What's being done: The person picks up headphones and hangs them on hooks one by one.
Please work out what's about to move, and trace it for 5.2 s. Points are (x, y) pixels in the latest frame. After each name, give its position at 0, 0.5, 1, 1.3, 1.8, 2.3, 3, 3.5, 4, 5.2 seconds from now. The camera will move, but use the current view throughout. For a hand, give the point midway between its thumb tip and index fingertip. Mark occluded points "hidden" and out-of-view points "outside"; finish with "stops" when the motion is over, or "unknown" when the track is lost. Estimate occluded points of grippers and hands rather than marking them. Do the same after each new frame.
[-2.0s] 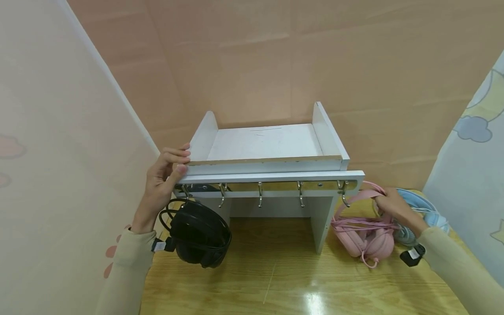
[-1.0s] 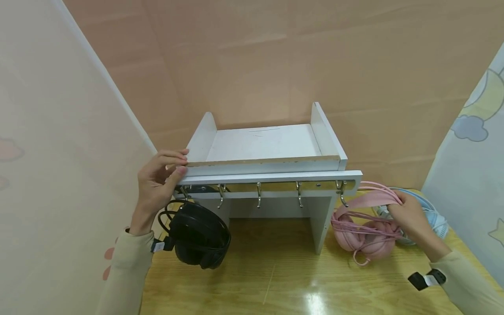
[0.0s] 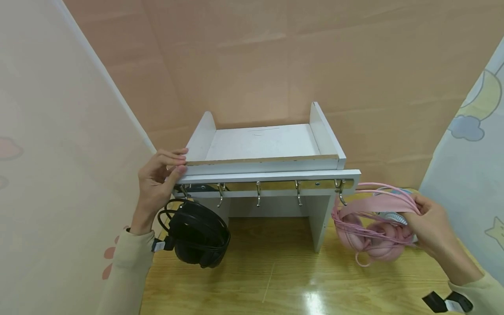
pink headphones: (374, 224) (379, 230) (383, 239) (384, 243) (383, 246) (378, 250) (371, 252) (361, 252) (353, 252) hidden
right hand: (404, 207) (412, 216) (419, 226) (420, 230) (419, 233) (416, 235) (409, 238) (402, 239) (393, 237) unknown

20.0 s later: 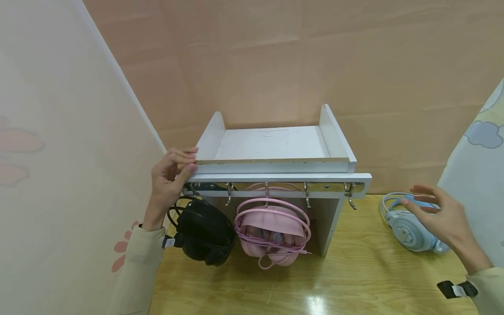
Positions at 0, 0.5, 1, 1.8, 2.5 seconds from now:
right hand: (417, 195) (417, 194) (422, 190) (436, 187) (444, 192)

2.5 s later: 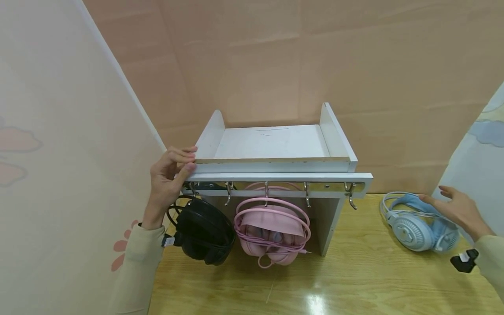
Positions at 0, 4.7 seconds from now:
light blue headphones: (419, 222) (436, 232)
right hand: (444, 192) (460, 214)

